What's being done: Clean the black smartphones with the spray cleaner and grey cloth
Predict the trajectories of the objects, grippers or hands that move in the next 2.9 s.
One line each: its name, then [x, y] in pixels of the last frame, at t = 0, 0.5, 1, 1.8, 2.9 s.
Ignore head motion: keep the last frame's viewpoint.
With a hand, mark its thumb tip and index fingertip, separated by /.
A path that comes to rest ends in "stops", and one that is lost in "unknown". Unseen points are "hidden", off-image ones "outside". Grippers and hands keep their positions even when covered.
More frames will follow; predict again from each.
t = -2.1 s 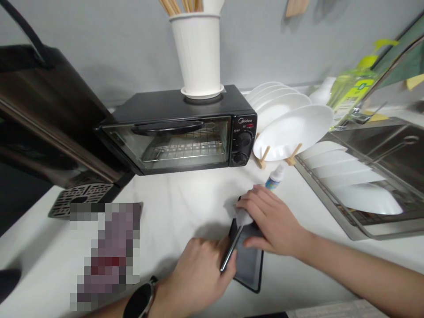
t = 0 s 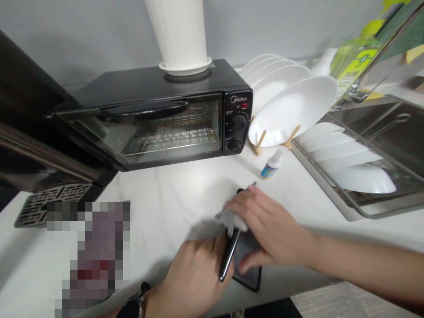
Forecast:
black smartphone: [233, 243] [236, 223] [237, 221] [226, 234] [239, 246]
grey cloth: [232, 218] [221, 241] [221, 232] [235, 197] [269, 260]
left hand: [224, 251]/[227, 261] [223, 254]/[226, 263] [227, 248]/[227, 260] [223, 240]/[219, 253] [256, 246]/[240, 231]
right hand: [236, 274]/[225, 209] [238, 293]/[217, 233] [238, 304]/[214, 250] [242, 221]/[230, 203] [267, 227]/[217, 212]

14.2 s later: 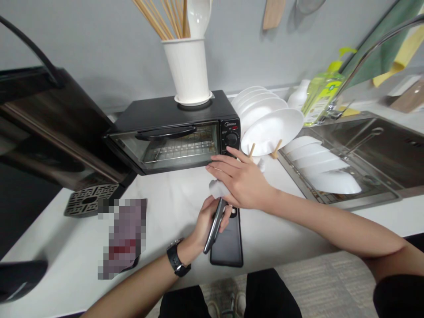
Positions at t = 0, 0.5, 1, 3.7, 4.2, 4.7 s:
black smartphone: [215, 224] [213, 231] [210, 233] hidden [206, 201] [222, 192]
grey cloth: [219, 189] [216, 206] [213, 216] [215, 204] [222, 169] [226, 142]
left hand: [225, 191]/[227, 207] [219, 197]/[224, 211] [217, 197]/[223, 207] unknown
right hand: [212, 197]/[204, 175] [212, 206]/[197, 182] [211, 218]/[193, 196] [211, 201]/[203, 214] [218, 150]/[225, 169] [237, 147]/[255, 156]

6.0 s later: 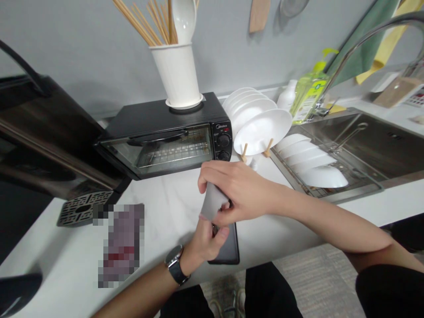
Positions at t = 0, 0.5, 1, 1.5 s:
black smartphone: [219, 212] [222, 213] [225, 211] [214, 231]
grey cloth: [213, 201] [213, 201] [213, 215] [212, 226]
right hand: [200, 216]/[203, 196] [200, 225]/[196, 192] [200, 224]/[184, 203] [202, 222]/[185, 216]

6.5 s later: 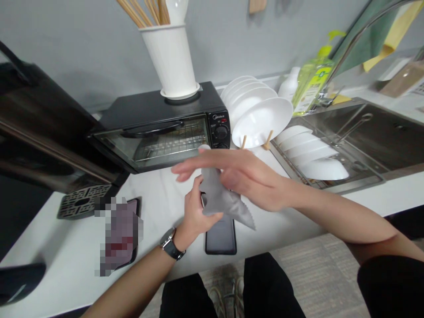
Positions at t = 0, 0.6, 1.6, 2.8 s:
grey cloth: [222, 196] [214, 163] [209, 164] [208, 151]
right hand: [202, 203]/[167, 185] [210, 159]/[208, 141] [217, 169]/[201, 153] [215, 159]/[214, 146]

